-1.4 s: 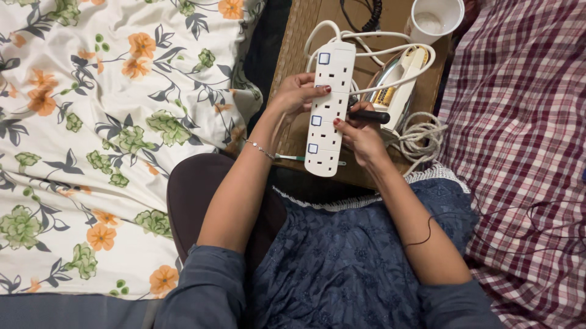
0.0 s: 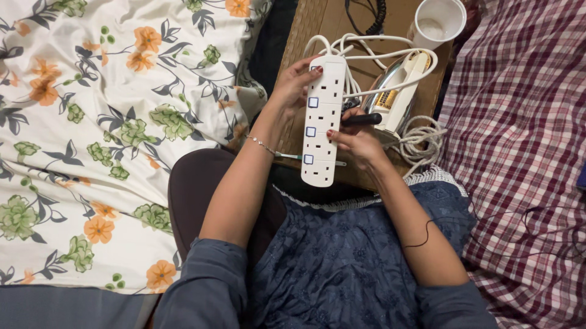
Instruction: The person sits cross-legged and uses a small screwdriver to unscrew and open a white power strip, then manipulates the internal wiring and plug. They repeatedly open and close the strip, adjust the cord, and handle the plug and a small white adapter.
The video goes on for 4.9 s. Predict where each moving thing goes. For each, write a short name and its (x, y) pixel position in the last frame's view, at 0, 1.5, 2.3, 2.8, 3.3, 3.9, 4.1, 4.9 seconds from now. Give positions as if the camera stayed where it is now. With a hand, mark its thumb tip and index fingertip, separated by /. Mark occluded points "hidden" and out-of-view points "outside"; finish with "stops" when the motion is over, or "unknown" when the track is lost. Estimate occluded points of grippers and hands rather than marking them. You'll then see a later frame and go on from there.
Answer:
white power strip: (323, 121) (306, 72) (292, 79) (290, 80) (291, 82) (308, 87) stops
black-handled screwdriver: (353, 121) (374, 117) (399, 101) (447, 102) (439, 69) (342, 87) (295, 48) (188, 54)
left hand: (320, 72)/(322, 58) (308, 65)/(297, 61) (295, 74)/(279, 58) (295, 76)/(270, 60) (296, 81)/(270, 65) (346, 84)/(341, 90) (304, 49)/(292, 43) (184, 66)/(172, 51)
right hand: (330, 134)/(344, 119) (343, 125)/(358, 100) (392, 109)/(390, 83) (429, 100)/(460, 81) (418, 69)/(452, 64) (339, 113)/(342, 102) (323, 147)/(325, 138) (316, 162)/(316, 153)

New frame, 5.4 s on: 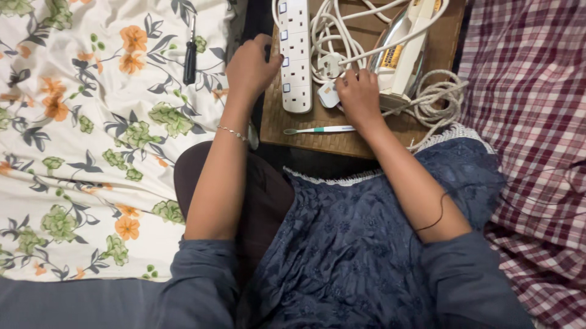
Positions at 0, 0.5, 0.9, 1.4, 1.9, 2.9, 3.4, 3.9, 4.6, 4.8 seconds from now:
cream clothes iron: (404, 51) (404, 51) (404, 51) (406, 56) (428, 49) (513, 22) outside (455, 12) (425, 27) (438, 30)
dark floral cloth: (356, 75) (428, 61) (416, 54) (416, 44) (437, 48) (504, 57) (394, 83) (376, 83) (444, 81) (396, 91)
white iron cord with plug: (437, 101) (437, 101) (437, 101) (437, 101) (437, 101) (420, 113) (439, 97) (439, 97) (420, 92) (424, 84)
left hand: (280, 55)/(267, 42) (325, 103)/(316, 85) (331, 110)/(339, 100) (334, 112)/(347, 99) (334, 114)/(343, 92) (350, 119)/(361, 104) (396, 32)/(394, 49) (383, 29)/(393, 38) (376, 36)/(374, 49) (375, 38)/(376, 49)
right hand: (344, 87)/(342, 83) (465, 39)/(454, 44) (394, 66)/(429, 51) (396, 49)/(396, 50) (410, 56)/(412, 55) (469, 50)/(471, 53) (371, 76)/(383, 50) (358, 72)/(375, 49) (432, 82)/(444, 81) (384, 96)/(406, 94)

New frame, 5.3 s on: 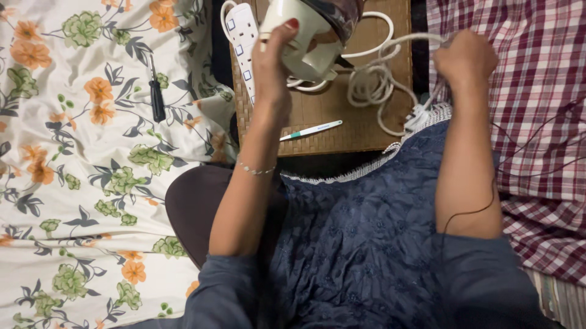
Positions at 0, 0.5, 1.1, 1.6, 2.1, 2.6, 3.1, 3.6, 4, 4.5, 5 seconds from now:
cream clothes iron: (311, 32) (223, 31) (170, 36) (237, 46) (267, 53) (289, 50) (250, 28) (271, 30) (305, 37) (322, 44) (317, 41)
dark floral cloth: hidden hidden hidden hidden hidden (365, 102) (358, 102) (351, 102) (346, 101) (380, 40) (352, 47)
white iron cord with plug: (374, 84) (361, 89) (354, 66) (353, 53) (353, 40) (352, 27) stops
left hand: (287, 34)/(298, 27) (156, 18)/(176, 2) (92, 23)/(106, 6) (194, 26)/(211, 25) (237, 35)/(248, 41) (261, 30)/(268, 36) (208, 19)/(227, 16) (245, 29)/(255, 29) (296, 40)/(291, 41) (321, 65)/(310, 57) (319, 65)/(321, 70)
right hand: (443, 51)/(446, 49) (447, 48)/(458, 46) (466, 29)/(452, 36) unknown

